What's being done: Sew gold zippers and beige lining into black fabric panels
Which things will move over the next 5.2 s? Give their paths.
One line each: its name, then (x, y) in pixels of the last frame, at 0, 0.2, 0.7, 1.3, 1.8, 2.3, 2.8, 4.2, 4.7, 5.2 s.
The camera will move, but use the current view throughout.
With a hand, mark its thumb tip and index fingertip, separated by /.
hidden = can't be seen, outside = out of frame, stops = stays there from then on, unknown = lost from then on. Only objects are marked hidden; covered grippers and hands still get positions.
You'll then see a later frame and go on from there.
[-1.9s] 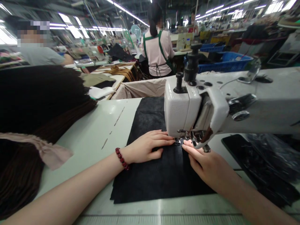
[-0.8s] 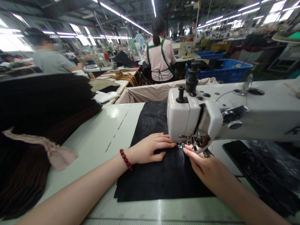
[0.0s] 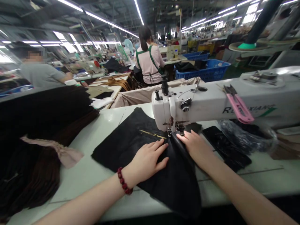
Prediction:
black fabric panel with gold zipper: (152, 156) (150, 159) (156, 161) stops
pink thread snips: (238, 105) (238, 105) (202, 127) (178, 141) (175, 143) (174, 142) (175, 142) hidden (245, 99) hidden
right hand: (186, 142)/(178, 137) (206, 141)/(197, 137) unknown

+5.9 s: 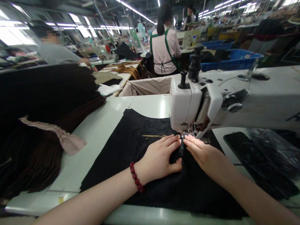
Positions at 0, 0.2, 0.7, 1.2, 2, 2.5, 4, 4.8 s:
left hand: (181, 160)/(183, 144) (181, 159)/(183, 144) (180, 158)/(182, 143) (179, 163)/(185, 151) (178, 161)/(184, 150) (178, 162)/(184, 151) (175, 154)/(187, 151) (174, 151)/(180, 150)
right hand: (193, 150)/(182, 141) (194, 150)/(183, 141) (192, 147)/(183, 138) (191, 148)/(184, 139) (191, 147)/(184, 138) (191, 147)/(183, 139) (195, 150)/(189, 146) (185, 161)/(182, 145)

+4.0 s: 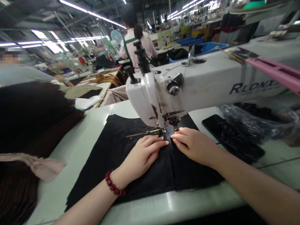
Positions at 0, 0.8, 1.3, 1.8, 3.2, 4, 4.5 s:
left hand: (158, 150)/(169, 144) (157, 148)/(163, 145) (162, 150)/(169, 143) (162, 148)/(167, 142) (160, 151)/(166, 143) (159, 152)/(166, 143) (163, 159)/(170, 149)
right hand: (176, 141)/(171, 140) (167, 155)/(165, 141) (174, 146)/(168, 143) (174, 142)/(168, 134) (169, 166)/(168, 157) (175, 156)/(167, 145) (184, 184)/(176, 176)

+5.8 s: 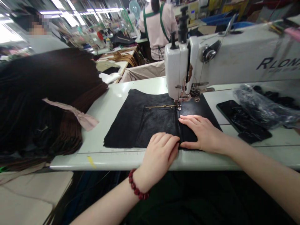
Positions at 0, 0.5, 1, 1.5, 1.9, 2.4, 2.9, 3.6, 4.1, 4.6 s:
small black label: hidden hidden hidden hidden (258, 137) (260, 138) (213, 135) (187, 133) stops
left hand: (180, 148)/(182, 142) (180, 140)/(179, 135) (181, 140)/(181, 128) (180, 139)/(181, 127) (181, 138)/(181, 127) (180, 138)/(180, 127) (181, 139)/(183, 130) stops
right hand: (182, 144)/(179, 121) (183, 144)/(179, 120) (182, 143)/(179, 121) (252, 141)/(247, 136) (259, 141)/(256, 138) (271, 143)/(259, 140) (217, 135)/(218, 139) (195, 141)/(184, 135) (193, 141)/(185, 135) (192, 140)/(184, 134)

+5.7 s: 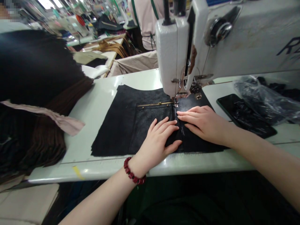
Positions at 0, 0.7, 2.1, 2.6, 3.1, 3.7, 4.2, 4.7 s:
right hand: (186, 124)/(178, 120) (195, 143)/(184, 136) (195, 142)/(184, 135) (194, 142)/(183, 135) (196, 142)/(183, 137) (195, 142)/(184, 137) stops

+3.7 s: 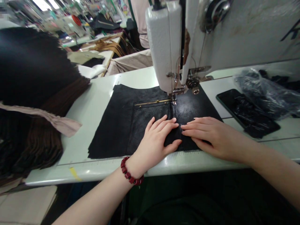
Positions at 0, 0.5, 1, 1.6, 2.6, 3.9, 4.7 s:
black fabric panel with gold zipper: (154, 121) (154, 121) (153, 121) (153, 121) (153, 121) (154, 120) (153, 108)
small black label: (183, 130) (182, 131) (182, 130) (182, 130) (182, 130) (181, 127) (178, 111)
left hand: (179, 142)/(179, 128) (179, 142)/(179, 127) (179, 142)/(179, 128) (179, 142)/(179, 128) (179, 142)/(179, 129) (179, 140)/(179, 126) (176, 123)/(175, 113)
right hand: (194, 139)/(182, 135) (194, 139)/(182, 134) (193, 138)/(182, 134) (193, 137)/(183, 133) (193, 137)/(182, 133) (185, 123)/(176, 115) (181, 107)/(177, 101)

